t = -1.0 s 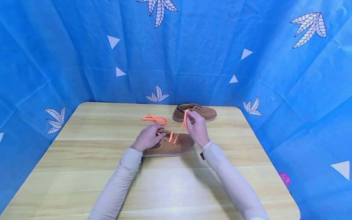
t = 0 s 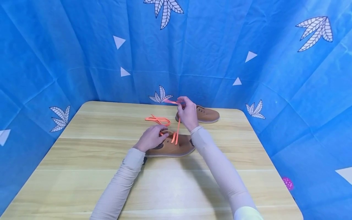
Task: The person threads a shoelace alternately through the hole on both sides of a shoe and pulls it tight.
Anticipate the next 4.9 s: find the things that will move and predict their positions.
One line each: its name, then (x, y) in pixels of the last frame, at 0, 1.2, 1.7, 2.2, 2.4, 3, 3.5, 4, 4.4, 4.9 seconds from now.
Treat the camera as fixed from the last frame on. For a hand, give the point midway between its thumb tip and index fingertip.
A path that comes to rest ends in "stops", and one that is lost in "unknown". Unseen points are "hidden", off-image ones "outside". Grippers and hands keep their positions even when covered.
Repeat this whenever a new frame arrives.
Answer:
orange shoelace: (177, 136) (177, 135) (176, 142) stops
right hand: (175, 102) (179, 94) (170, 111) (172, 124) (172, 126) (171, 128) (170, 131) (170, 132) (172, 129) (184, 143)

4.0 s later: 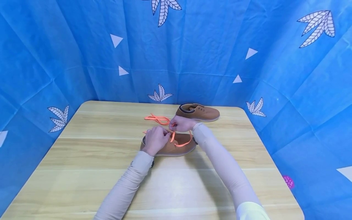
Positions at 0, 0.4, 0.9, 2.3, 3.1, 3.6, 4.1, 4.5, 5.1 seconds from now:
orange shoelace: (175, 142) (175, 141) (176, 140) (171, 138) (173, 138) (173, 138) (171, 138) (171, 137) (166, 136)
left hand: (166, 137) (166, 137) (165, 136) (157, 178) (159, 182) (158, 180) (159, 180) (158, 180) (162, 161)
right hand: (169, 131) (171, 128) (183, 142) (184, 142) (184, 143) (184, 142) (173, 137) (161, 162) (163, 157)

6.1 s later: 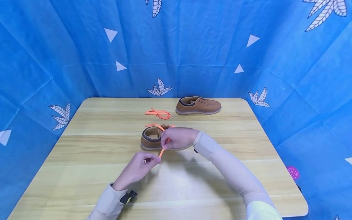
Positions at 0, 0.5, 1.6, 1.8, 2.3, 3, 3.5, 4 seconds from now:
orange shoelace: (163, 131) (164, 130) (163, 129) (164, 131) (171, 130) (172, 133) stops
left hand: (158, 163) (158, 161) (160, 151) (159, 147) (162, 137) stops
right hand: (162, 151) (161, 153) (159, 149) (160, 141) (167, 127) (167, 130) (167, 132) (166, 135)

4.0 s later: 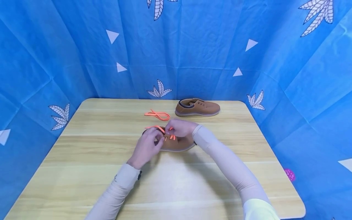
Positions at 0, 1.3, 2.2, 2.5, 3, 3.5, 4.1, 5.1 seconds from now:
left hand: (162, 140) (163, 143) (154, 165) (150, 176) (147, 185) (158, 158) (162, 152) (156, 159)
right hand: (166, 135) (183, 136) (184, 138) unknown

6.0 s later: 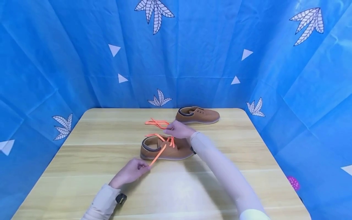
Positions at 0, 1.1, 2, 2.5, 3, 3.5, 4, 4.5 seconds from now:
left hand: (148, 170) (144, 150) (163, 135) stops
right hand: (164, 135) (150, 120) (163, 120) (167, 137) (164, 139) stops

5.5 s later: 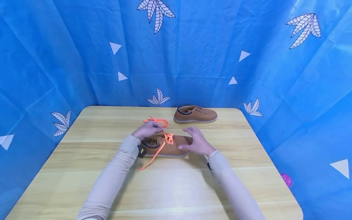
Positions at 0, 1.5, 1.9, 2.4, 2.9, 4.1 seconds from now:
left hand: (160, 130) (146, 111) (145, 106) (142, 121) (161, 122) (160, 131)
right hand: (179, 139) (180, 146) stops

